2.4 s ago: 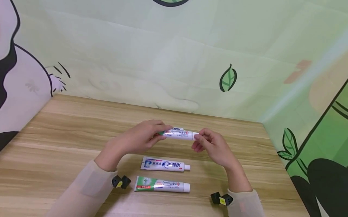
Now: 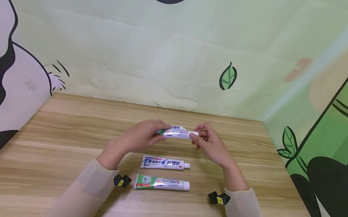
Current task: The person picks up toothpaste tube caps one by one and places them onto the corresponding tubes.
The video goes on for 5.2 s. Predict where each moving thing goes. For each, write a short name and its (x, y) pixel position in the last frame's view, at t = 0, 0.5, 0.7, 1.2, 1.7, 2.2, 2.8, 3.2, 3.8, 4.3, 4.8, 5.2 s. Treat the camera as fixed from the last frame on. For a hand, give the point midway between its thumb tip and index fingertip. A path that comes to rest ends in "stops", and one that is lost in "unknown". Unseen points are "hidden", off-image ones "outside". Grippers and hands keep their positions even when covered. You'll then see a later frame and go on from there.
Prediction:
green and white toothpaste tube: (171, 133) (170, 136) (168, 138) (167, 141) (165, 144) (165, 146) stops
large white toothpaste cap: (195, 135) (193, 139) (192, 140) (190, 143) (188, 146) (187, 149) stops
white and blue toothpaste tube: (175, 127) (175, 127) (175, 127) (175, 127) (175, 127) (175, 127) (175, 127) (175, 127) (175, 127) (175, 127) (168, 133) (169, 133)
left hand: (168, 132) (166, 135) (165, 137) (164, 138) (163, 142) (162, 145) (163, 145) (162, 143) (160, 130) (163, 125) (165, 128) (166, 128)
right hand: (189, 132) (189, 138) (187, 139) (185, 142) (184, 144) (183, 147) (184, 147) (184, 147) (191, 139) (198, 133) (195, 131) (195, 132)

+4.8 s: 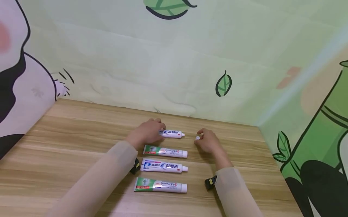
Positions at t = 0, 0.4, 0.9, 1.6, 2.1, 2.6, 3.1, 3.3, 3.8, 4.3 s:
small white toothpaste cap: (197, 138) (197, 139) (197, 140) (194, 144) (196, 138) (197, 138) (195, 136) stops
right hand: (193, 135) (193, 136) (192, 138) (190, 142) (191, 137) (192, 136) (190, 136) stops

